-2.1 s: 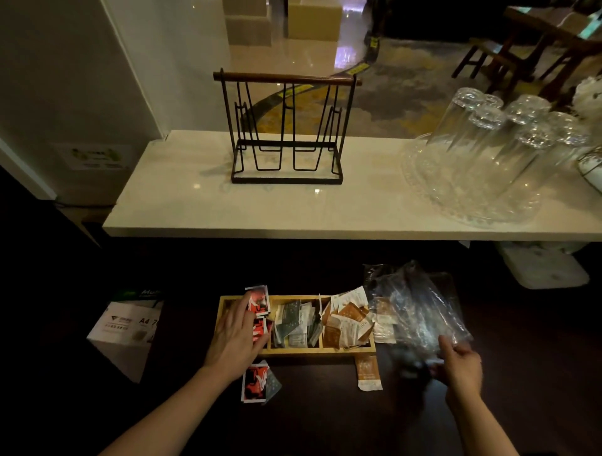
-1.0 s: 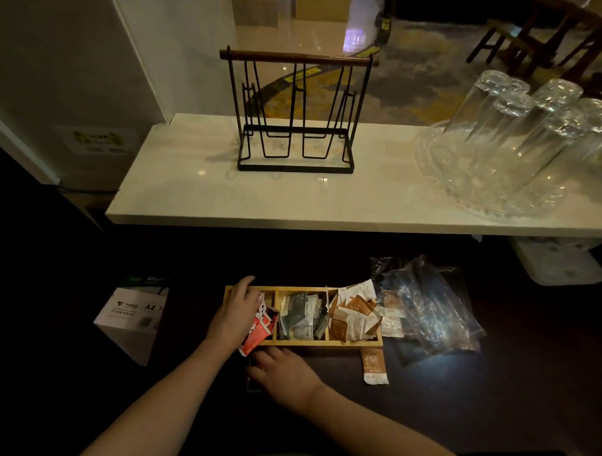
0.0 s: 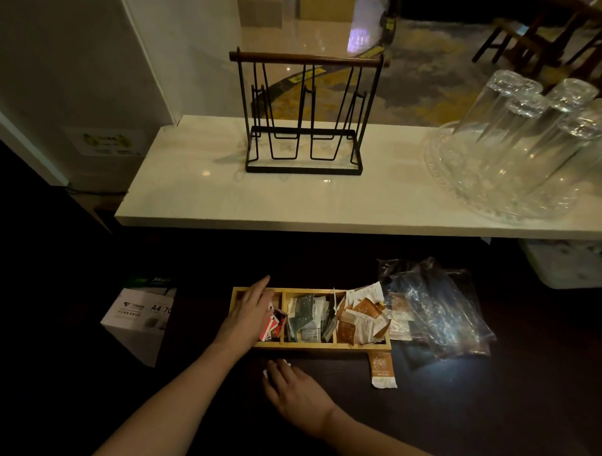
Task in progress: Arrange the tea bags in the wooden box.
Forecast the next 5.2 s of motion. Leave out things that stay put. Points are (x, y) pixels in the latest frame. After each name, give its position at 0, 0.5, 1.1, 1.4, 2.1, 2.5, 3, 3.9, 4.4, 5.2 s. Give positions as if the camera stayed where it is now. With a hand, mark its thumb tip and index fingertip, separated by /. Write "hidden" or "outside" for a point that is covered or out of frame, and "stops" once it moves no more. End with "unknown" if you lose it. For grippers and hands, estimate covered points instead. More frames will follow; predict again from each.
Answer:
bunch of red tea bags: (270, 323) (270, 321) (259, 310) (256, 309) (263, 311) stops
gray-green tea bag: hidden (280, 373) (296, 307) (292, 307) (296, 309) stops
brown and white tea bag: (382, 369) (382, 369) (382, 369) (382, 369) (382, 369) (382, 369) (382, 369) (382, 369) (382, 369) (366, 375)
small bunch of brown and white tea bags: (401, 317) (401, 317) (401, 317) (401, 317) (401, 317) (401, 319) (400, 320) (408, 303) (390, 308) (373, 363)
left hand: (271, 306)/(273, 285) (279, 295)/(271, 268) (278, 337)/(286, 319) (267, 334)/(267, 321) (268, 331)/(267, 300) (279, 327)/(273, 304) (340, 361)/(372, 348) (377, 345)/(374, 319) (382, 338)/(383, 301) (360, 351)/(364, 317)
right hand: (278, 402)/(272, 388) (276, 376)/(273, 364) (322, 293)/(312, 287) (293, 297)/(284, 295) (290, 330)/(294, 312) (370, 306)/(367, 293) (413, 329)/(411, 311) (387, 313)/(408, 289) (402, 324)/(397, 306) (376, 371)/(381, 361)

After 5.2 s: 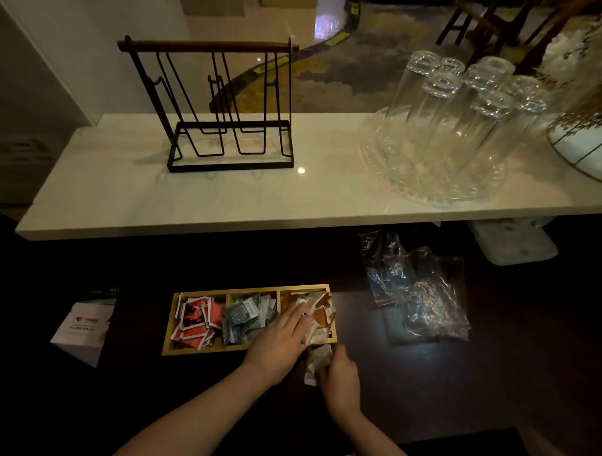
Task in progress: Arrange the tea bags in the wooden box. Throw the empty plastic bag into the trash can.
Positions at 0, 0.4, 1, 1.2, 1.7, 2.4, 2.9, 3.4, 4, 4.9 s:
clear empty plastic bags: (420, 291) (420, 291) (420, 291) (420, 291) (420, 291) (429, 286) (374, 281) (298, 291) (252, 275) (241, 302)
brown and white tea bag: (315, 369) (349, 320) (310, 318) (297, 321) hidden hidden hidden hidden hidden hidden
small bunch of brown and white tea bags: (321, 357) (352, 316) (309, 307) (298, 310) hidden hidden hidden hidden hidden hidden
left hand: (306, 348)/(309, 312) (309, 342)/(308, 301) (307, 330)/(305, 291) (301, 333)/(300, 292) (303, 350)/(301, 306) (315, 336)/(305, 291) (297, 316)/(290, 297) (264, 301)/(264, 293) (180, 283)/(180, 261) (210, 315)/(212, 278)
right hand: (324, 365)/(329, 354) (340, 327)/(344, 317) (319, 303)/(323, 285) (307, 303)/(309, 285) (342, 287)/(343, 271) (415, 290)/(407, 268) (363, 301)/(363, 268) (302, 285)/(300, 251) (265, 222)/(270, 214) (244, 321)/(231, 313)

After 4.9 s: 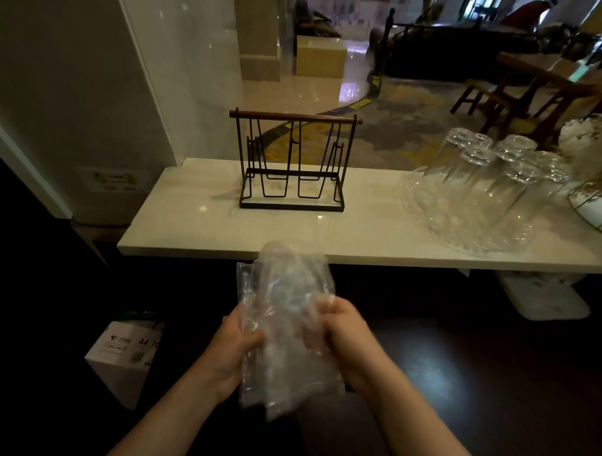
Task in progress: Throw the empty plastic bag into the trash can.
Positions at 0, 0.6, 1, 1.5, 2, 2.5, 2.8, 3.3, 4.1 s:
clear empty plastic bags: (287, 329) (283, 327) (286, 320) (269, 349) (271, 340) (318, 321) (394, 379) outside outside
left hand: (290, 327)/(281, 298) (283, 320)/(279, 293) (280, 314)/(278, 293) (242, 320)/(261, 317) (262, 362)/(261, 340) (307, 376)/(314, 357) (343, 415)/(348, 413) outside outside
right hand: (314, 337)/(309, 327) (299, 310)/(311, 316) (306, 305)/(328, 271) (304, 334)/(302, 337) (306, 307)/(292, 314) (300, 347)/(299, 346) (380, 408)/(371, 413) outside outside

